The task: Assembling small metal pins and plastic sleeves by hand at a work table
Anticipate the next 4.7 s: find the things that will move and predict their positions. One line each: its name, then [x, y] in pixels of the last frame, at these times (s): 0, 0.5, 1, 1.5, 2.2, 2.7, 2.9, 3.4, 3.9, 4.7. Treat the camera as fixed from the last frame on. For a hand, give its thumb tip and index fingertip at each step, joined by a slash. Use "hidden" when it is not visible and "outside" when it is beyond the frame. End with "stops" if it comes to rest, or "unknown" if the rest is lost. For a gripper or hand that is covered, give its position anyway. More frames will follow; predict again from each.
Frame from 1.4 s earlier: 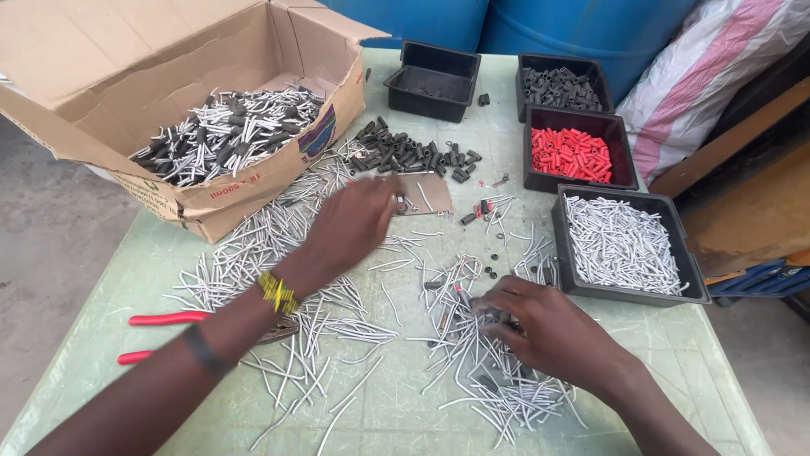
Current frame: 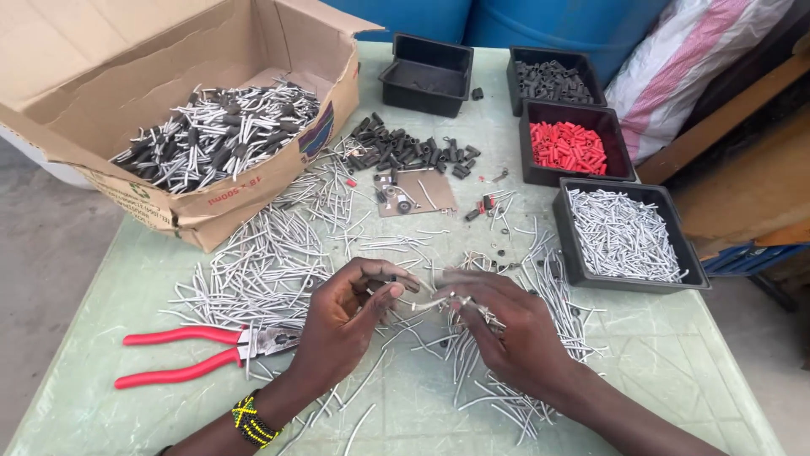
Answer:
bunch of thin white wires: [445, 300] [453, 282] [444, 290] [456, 281] [438, 300] [444, 294] [441, 294] [442, 296] [453, 289] [444, 291]
short silver-white metal pins: hidden hidden hidden hidden hidden hidden hidden [400, 294] [377, 275] [385, 283]
left hand: [398, 286]/[404, 280] [400, 288]/[402, 280] [396, 286]/[401, 275] [399, 284]/[400, 276] [395, 281]/[396, 279] [398, 285]/[400, 280] [406, 293]/[406, 286] [415, 307]/[415, 292] [389, 282]/[392, 270] [399, 293]/[400, 282]
right hand: [460, 306]/[439, 289] [471, 293]/[468, 277] [458, 309]/[457, 289] [469, 295]/[466, 282] [451, 320]/[442, 317] [459, 310]/[452, 292] [451, 319]/[444, 297] [448, 315]/[425, 296] [463, 292]/[441, 287] [462, 296]/[448, 283]

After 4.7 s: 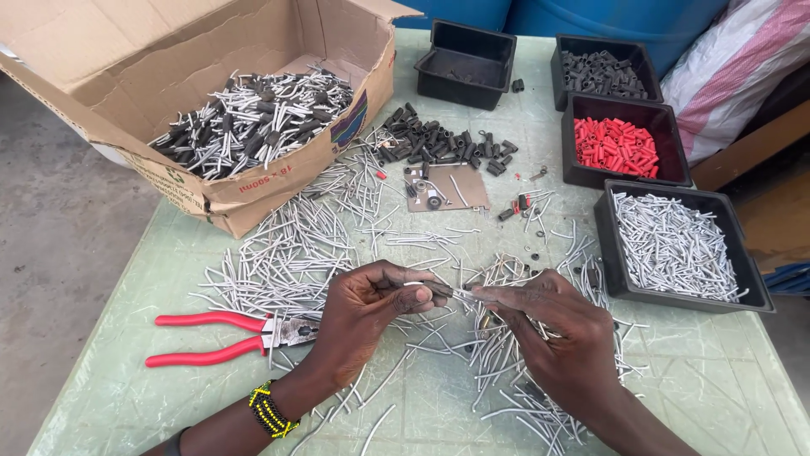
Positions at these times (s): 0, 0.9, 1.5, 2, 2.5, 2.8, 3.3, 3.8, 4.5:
bunch of thin white wires: [476, 296] [476, 300] [494, 314] [488, 299] [484, 311] [486, 308] [485, 306] [483, 298] [484, 308]
short silver-white metal pins: [414, 284] [414, 286] [393, 263] [405, 273] [422, 293] [424, 297] [421, 294] [413, 286] [420, 305]
left hand: [428, 295]/[429, 284] [428, 294]/[433, 279] [406, 271]/[407, 258] [422, 282]/[422, 272] [440, 303]/[437, 291] [440, 306]/[436, 295] [437, 301]/[426, 301] [430, 294]/[422, 289] [445, 313]/[442, 303]
right hand: [496, 303]/[481, 289] [496, 307]/[479, 298] [481, 339]/[478, 323] [507, 302]/[498, 286] [492, 308]/[486, 287] [487, 313]/[491, 291] [483, 321]/[495, 295] [484, 324]/[498, 282] [474, 336]/[486, 285]

